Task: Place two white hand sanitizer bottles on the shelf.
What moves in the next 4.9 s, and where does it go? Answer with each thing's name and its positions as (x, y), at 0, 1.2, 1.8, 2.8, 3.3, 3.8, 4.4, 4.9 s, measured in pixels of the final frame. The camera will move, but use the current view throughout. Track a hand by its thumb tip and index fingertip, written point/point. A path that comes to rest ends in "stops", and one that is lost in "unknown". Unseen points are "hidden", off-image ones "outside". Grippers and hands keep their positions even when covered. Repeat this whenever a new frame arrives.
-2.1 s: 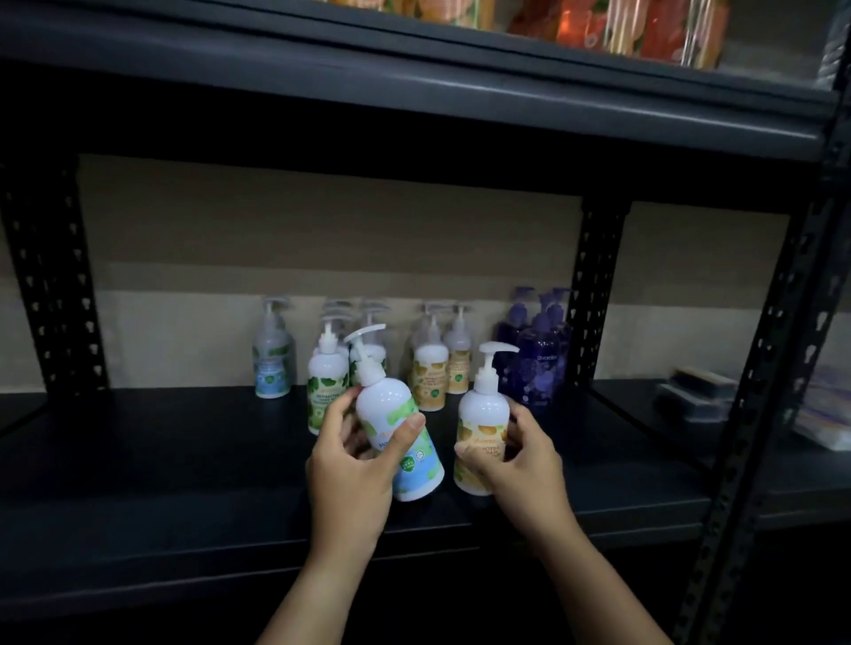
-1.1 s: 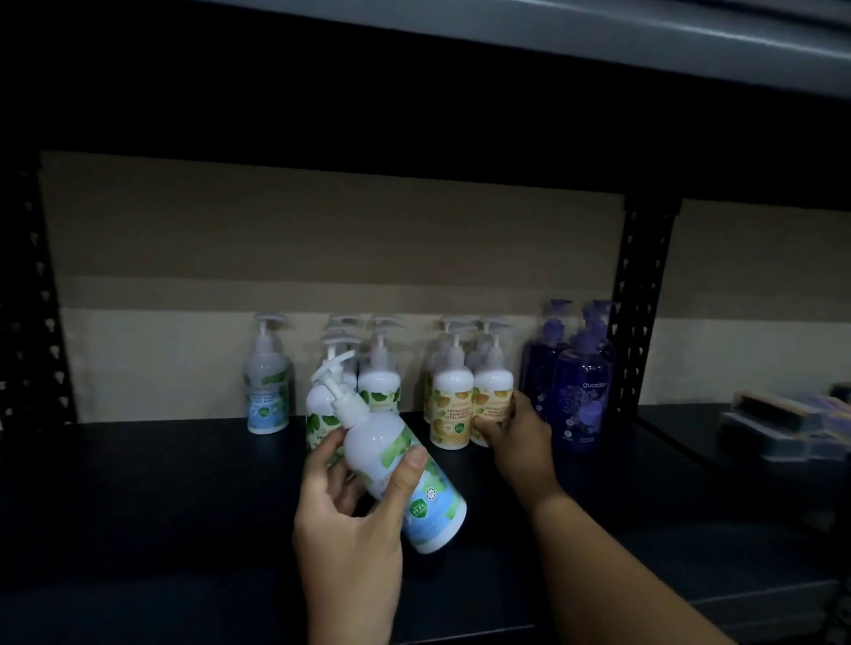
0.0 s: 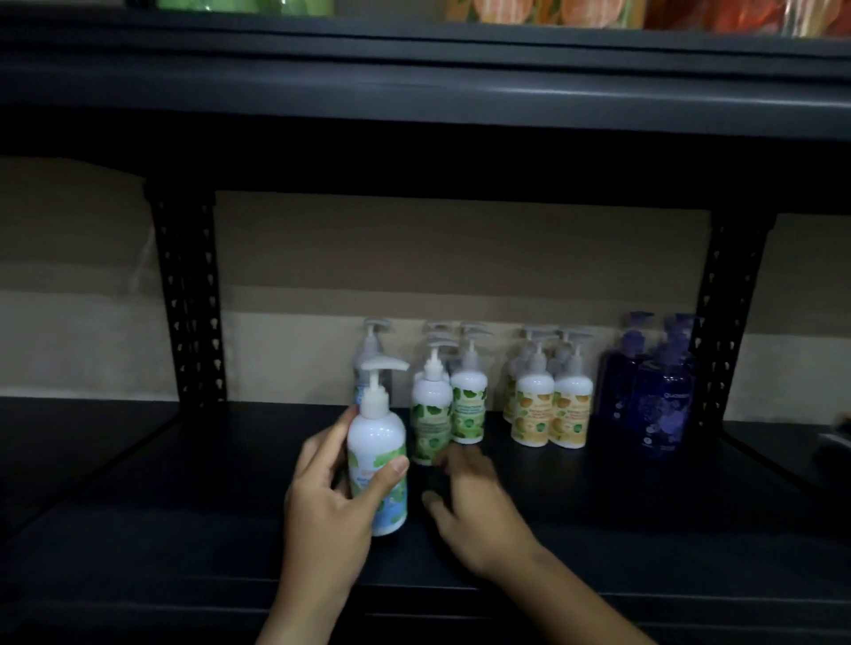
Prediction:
white pump bottle with blue label: (378, 463) (335, 403) (337, 378) stops
left hand: (410, 456)/(364, 402) (347, 424)/(326, 380) (348, 401)/(322, 366) (347, 393)/(319, 370) (338, 403)/(303, 372) (364, 551)/(363, 508) outside outside
right hand: (428, 493)/(433, 464) (355, 490)/(351, 455) (353, 492)/(349, 454) (354, 492)/(349, 453) (355, 493)/(352, 461) (374, 584)/(374, 548) outside outside

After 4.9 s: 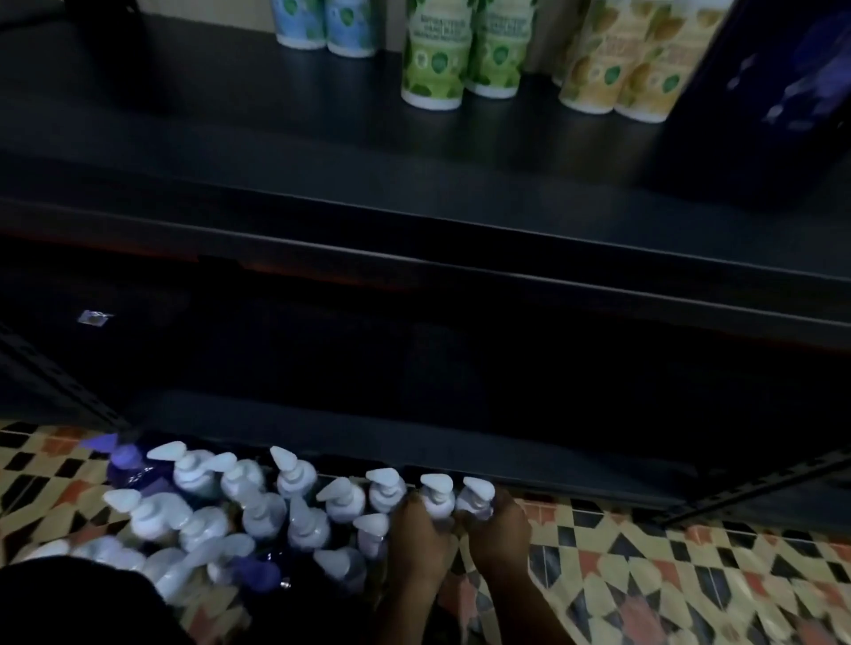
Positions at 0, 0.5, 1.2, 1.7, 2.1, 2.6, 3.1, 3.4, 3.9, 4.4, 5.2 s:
white pump bottle with green label: (437, 503) (451, 509) outside (303, 572) (333, 530) (320, 521) (288, 544) (293, 543) (316, 558) (409, 428) outside
white pump bottle with orange label: (475, 505) (495, 516) (652, 616) (610, 568) (651, 545) (682, 567) (733, 571) (703, 525) (725, 539) (772, 513) outside
left hand: (443, 529)/(433, 513) (381, 474)/(328, 467) (579, 326)/(483, 349) (449, 522)/(336, 327) (431, 368)/(398, 258) (488, 441)/(380, 266) (446, 389)/(360, 251) (442, 391)/(375, 312) (524, 419)/(394, 227) (512, 420)/(394, 232) (667, 77)/outside
right hand: (465, 519)/(469, 497) (489, 510)/(489, 495) (704, 323)/(638, 402) (480, 504)/(636, 373) (562, 425)/(643, 304) (505, 483)/(690, 371) (498, 484)/(691, 315) (532, 468)/(692, 370) (494, 499)/(672, 348) (549, 463)/(679, 333) (671, 150)/outside

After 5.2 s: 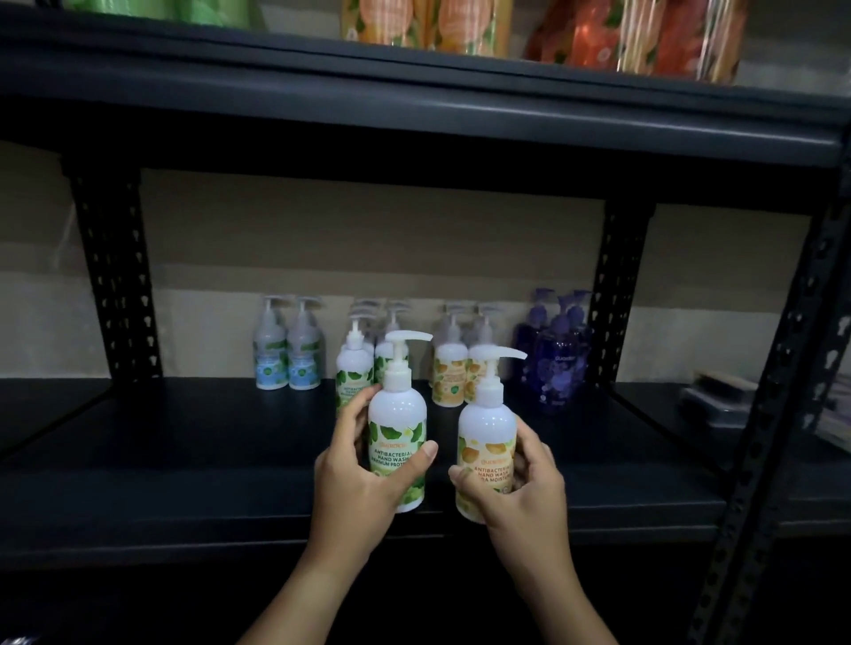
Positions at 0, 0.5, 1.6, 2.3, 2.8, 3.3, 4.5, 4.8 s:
white pump bottle with green label: (398, 440) (394, 421) (387, 424) (385, 424) (394, 423) (394, 425) (393, 381) (394, 381)
white pump bottle with orange label: (487, 452) (475, 426) (457, 380) stops
left hand: (435, 456)/(386, 393) (431, 431)/(379, 380) (419, 424)/(368, 384) (418, 424)/(368, 384) (428, 428)/(382, 379) (427, 439)/(386, 391) (417, 388)/(375, 348) (417, 388)/(374, 347)
right hand: (451, 475)/(493, 412) (445, 445)/(481, 397) (438, 407)/(465, 392) (431, 415)/(464, 399) (434, 436)/(471, 413) (431, 449)/(464, 435) (430, 449)/(454, 444) (428, 449)/(453, 444)

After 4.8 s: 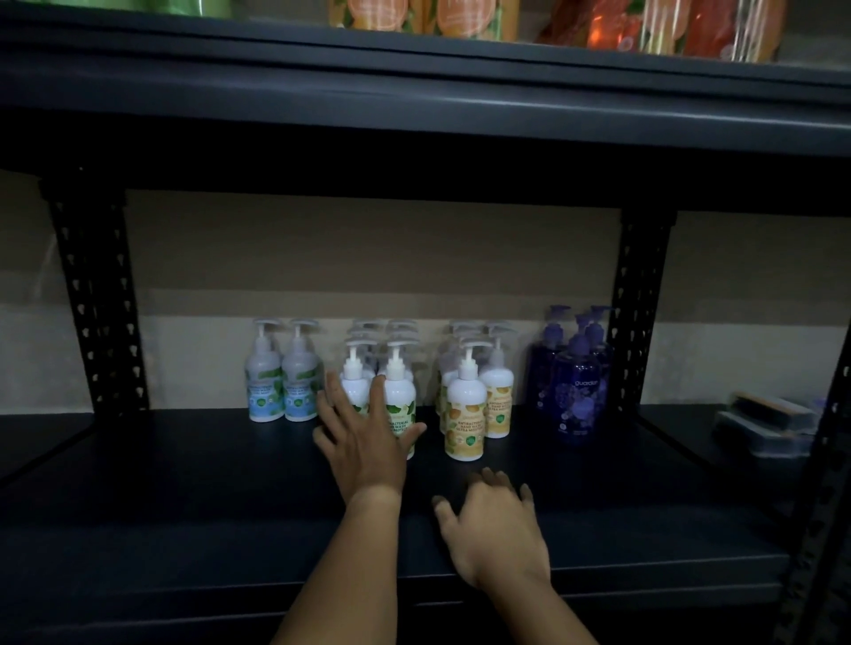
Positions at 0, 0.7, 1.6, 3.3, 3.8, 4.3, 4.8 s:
left hand: (423, 420)/(375, 376) (429, 429)/(373, 371) outside outside outside outside outside
right hand: (437, 494)/(465, 485) (443, 493)/(462, 497) outside outside outside outside outside

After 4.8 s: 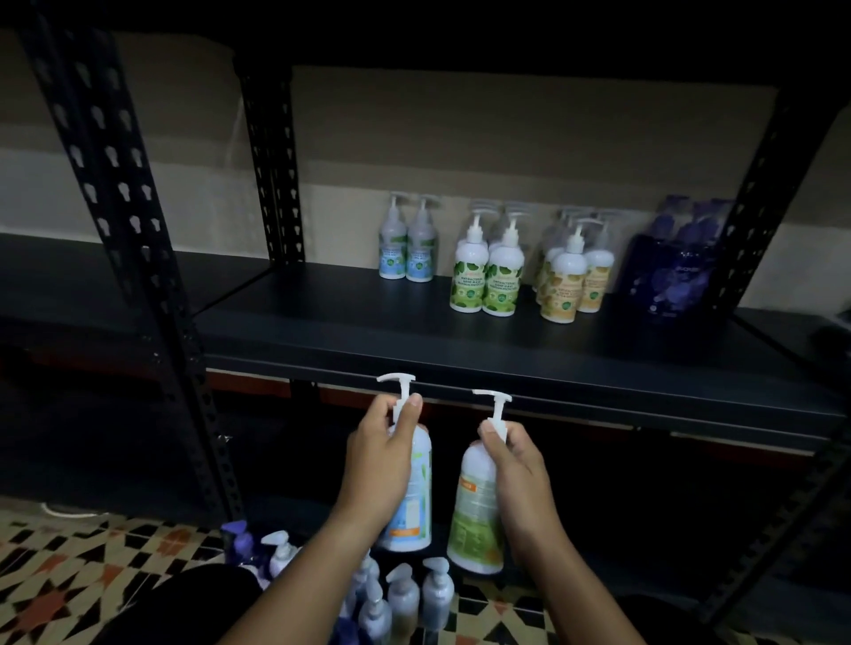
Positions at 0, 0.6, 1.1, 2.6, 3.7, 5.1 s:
white pump bottle with blue label: (407, 481) (401, 489) (422, 467) (403, 446) (403, 383) (375, 277)
white pump bottle with green label: (480, 501) (492, 500) (490, 482) (490, 458) (481, 420) (464, 293)
left hand: (418, 392)/(412, 426) (441, 474)/(404, 442) (445, 445)/(430, 390) (438, 436)/(411, 391) (438, 375)/(399, 338) (399, 264)/(369, 238)
right hand: (477, 423)/(474, 440) (446, 493)/(500, 442) (462, 457)/(480, 423) (459, 466)/(491, 413) (443, 434)/(483, 375) (434, 306)/(492, 268)

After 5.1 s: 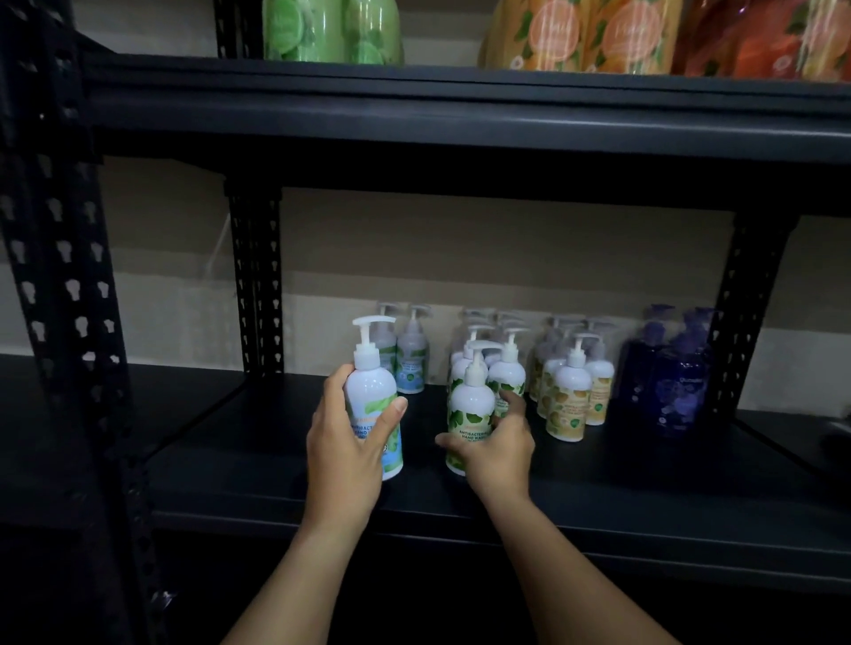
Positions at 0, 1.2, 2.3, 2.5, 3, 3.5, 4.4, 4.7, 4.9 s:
white pump bottle with blue label: (374, 416) (361, 411) (344, 412) (341, 412) (354, 421) (355, 422) (372, 367) stops
white pump bottle with green label: (469, 420) (468, 404) stops
left hand: (402, 400)/(367, 372) (389, 395)/(350, 367) (373, 396)/(333, 368) (370, 397)/(330, 368) (372, 412)/(346, 369) (379, 425)/(348, 377) (390, 399)/(366, 383) (394, 394)/(367, 380) (397, 392)/(365, 382)
right hand: (436, 437)/(496, 389) (437, 421)/(486, 399) (443, 440)/(482, 415) (438, 442)/(487, 410) (381, 456)/(395, 433) (387, 446)/(391, 422) (386, 436)/(393, 418) stops

